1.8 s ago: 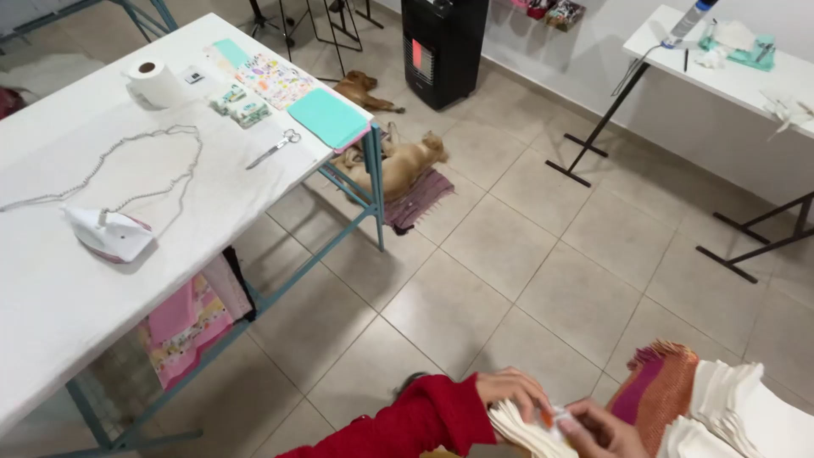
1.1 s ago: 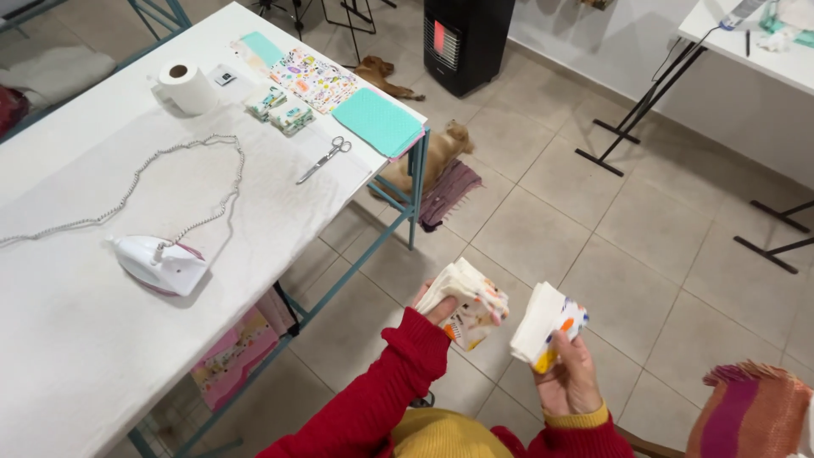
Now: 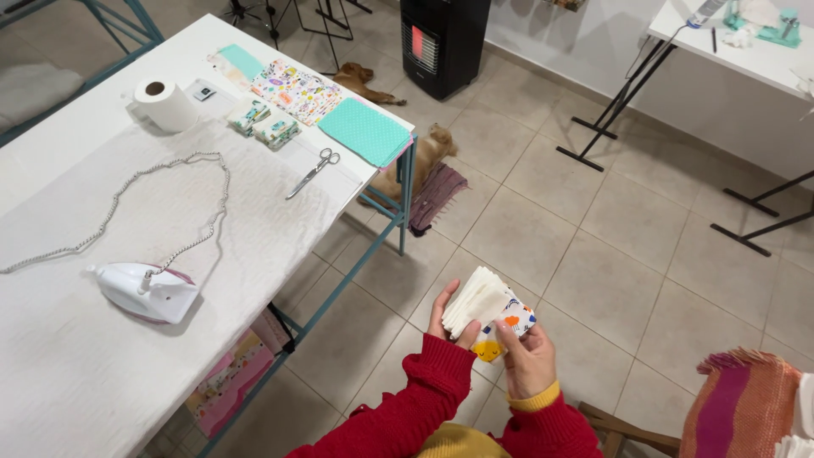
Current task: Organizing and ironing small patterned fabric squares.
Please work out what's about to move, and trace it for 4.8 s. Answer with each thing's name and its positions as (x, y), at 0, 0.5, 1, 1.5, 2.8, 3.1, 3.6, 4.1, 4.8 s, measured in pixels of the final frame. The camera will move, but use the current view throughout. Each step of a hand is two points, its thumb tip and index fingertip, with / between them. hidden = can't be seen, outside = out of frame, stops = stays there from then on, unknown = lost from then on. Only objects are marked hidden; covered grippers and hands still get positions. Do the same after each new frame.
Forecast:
stack of white and multicolored fabric squares: (490, 314) (525, 348) (543, 377) outside outside outside outside outside outside
left hand: (478, 325)/(455, 282) (506, 371)/(497, 354) (516, 384)/(518, 359) outside outside outside outside outside outside
right hand: (507, 326)/(509, 308) (512, 351)/(532, 328) (527, 386)/(548, 376) outside outside outside outside outside outside

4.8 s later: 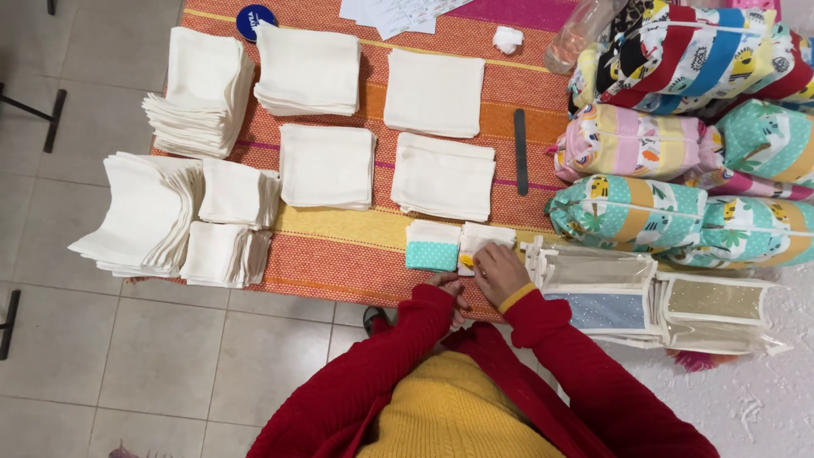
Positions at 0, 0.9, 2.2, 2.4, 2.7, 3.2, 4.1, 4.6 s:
stack of white and multicolored fabric squares: (486, 248) (485, 247) (481, 250) (475, 254) (473, 273) hidden hidden hidden
left hand: (457, 282)/(458, 277) (458, 236)/(466, 237) (470, 247)/(468, 234) (461, 260)/(454, 233) (322, 345)/(315, 338) outside outside outside
right hand: (477, 269)/(479, 262) (471, 275)/(483, 267) (487, 250)/(489, 232) (492, 248)/(486, 225) (384, 353)/(369, 344) outside outside outside

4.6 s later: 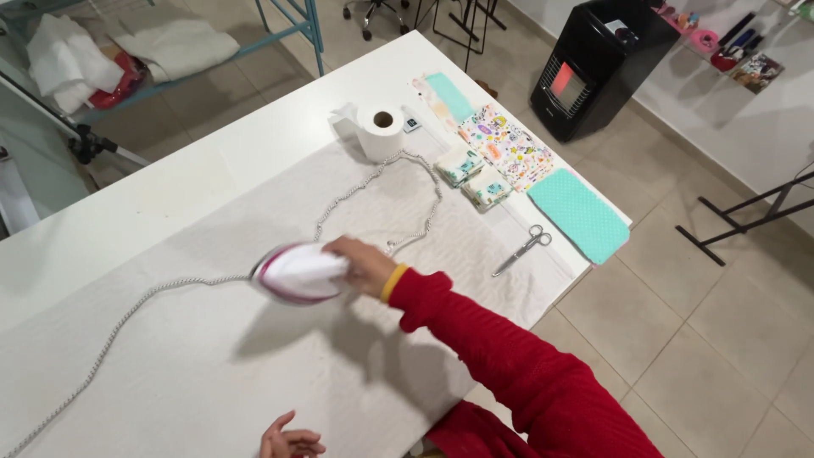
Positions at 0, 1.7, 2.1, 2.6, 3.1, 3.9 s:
white and magenta iron: (303, 274) (342, 292) stops
stack of cream and green jungle-print squares: (487, 190) (473, 204) (461, 259) (434, 336) (377, 377) outside
stack of cream and green jungle-print squares: (459, 164) (459, 164) (459, 164) (447, 182) (491, 180) (315, 456)
left hand: (274, 430)/(290, 419) (421, 362)/(416, 348) (442, 309)/(424, 290) (412, 376)/(401, 362) (385, 370)/(375, 353) (266, 416)/(260, 406)
right hand: (338, 280)/(321, 259) (465, 207)/(480, 202) (458, 270)/(451, 257) (441, 186)/(466, 180) (491, 182)/(502, 179) (333, 425)/(338, 412)

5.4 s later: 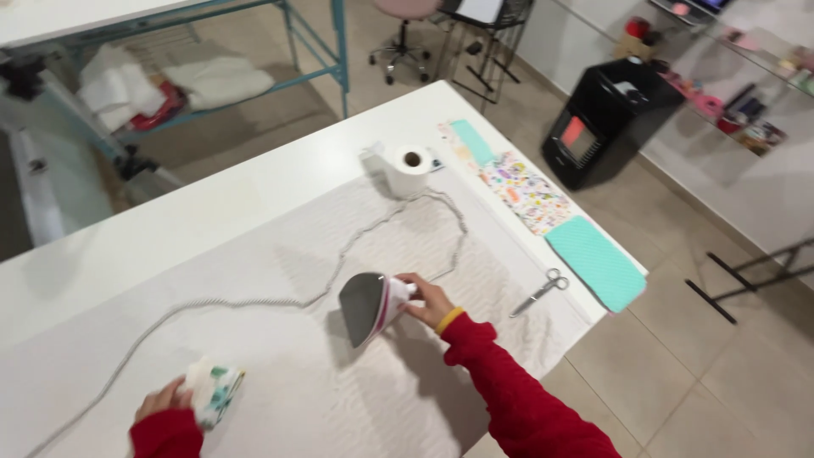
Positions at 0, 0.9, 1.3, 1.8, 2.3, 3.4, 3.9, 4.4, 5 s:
white and magenta iron: (375, 307) (349, 393) (329, 412) (343, 380) (324, 391) (240, 315) stops
single cream jungle-print fabric square: hidden (326, 411) (324, 404) (322, 395) (303, 393) hidden hidden hidden hidden
mint and patterned fabric strips: (467, 141) (467, 141) (467, 141) (467, 141) (467, 141) (467, 141) (467, 141) (405, 104) (422, 341)
left hand: (189, 391)/(181, 378) outside/(289, 439) (327, 450)/(319, 433) (326, 387)/(310, 370) (306, 382)/(293, 376) (337, 428)/(344, 434) unknown
right hand: (397, 308)/(395, 278) (373, 371)/(384, 348) (354, 391)/(371, 374) (379, 355)/(397, 340) (360, 368)/(375, 349) (446, 253)/(447, 238) (424, 166)/(418, 152) (409, 128)/(408, 124) (436, 312)/(426, 310)

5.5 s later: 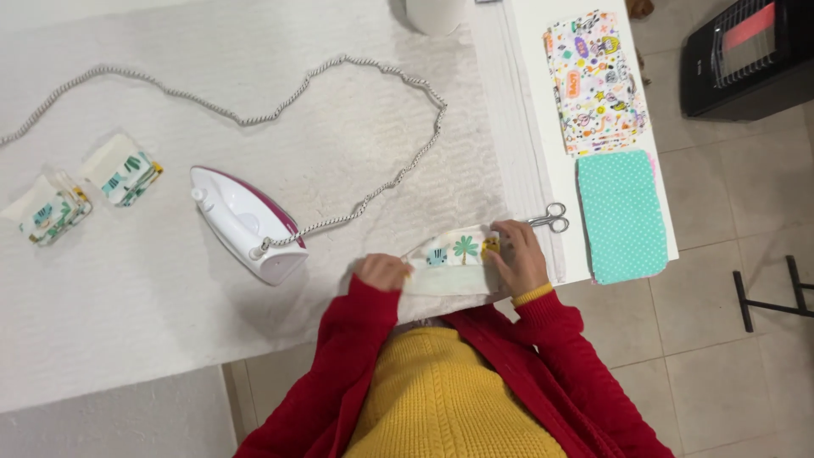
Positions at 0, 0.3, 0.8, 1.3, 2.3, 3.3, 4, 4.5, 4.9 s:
mint and patterned fabric strips: (452, 263) (445, 271) (443, 271) (430, 269) (426, 265) (432, 268) (558, 148) (567, 21) outside
left hand: (405, 278)/(408, 275) (418, 313)/(423, 309) (399, 275)/(387, 260) (378, 277)/(371, 243) (394, 264)/(374, 240) (404, 268)/(387, 240) (414, 297)/(407, 272) (412, 316)/(403, 293) (448, 318)/(453, 324)
right hand: (485, 257)/(491, 226) (491, 288)/(484, 270) (479, 278)/(481, 267) (487, 267)/(485, 261) (469, 258)/(470, 243) (449, 261)/(450, 232) (567, 122)/(557, 102) (584, 33)/(593, 13) (561, 16)/outside

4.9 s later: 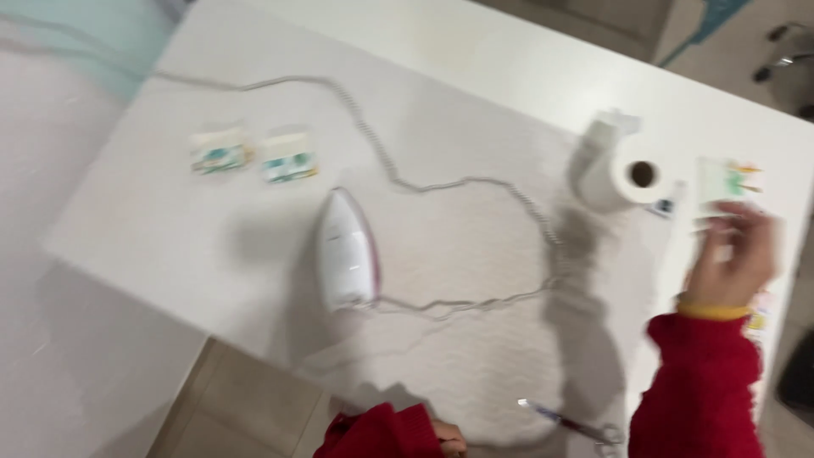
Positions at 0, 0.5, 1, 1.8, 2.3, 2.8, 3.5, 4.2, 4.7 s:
white and magenta iron: (346, 254) (504, 268) (473, 328) (461, 289) (435, 296) (438, 297) stops
single cream jungle-print fabric square: hidden hidden (431, 284) (405, 263) hidden hidden hidden hidden hidden
left hand: (463, 440)/(463, 450) (399, 378)/(395, 389) (403, 274)/(408, 260) (390, 279)/(395, 274) (375, 301)/(378, 294) (366, 296)/(365, 296) stops
right hand: (710, 237)/(711, 219) (506, 241)/(525, 228) (487, 320)/(507, 299) (475, 298)/(494, 265) (444, 292)/(465, 263) (431, 291)/(453, 264) stops

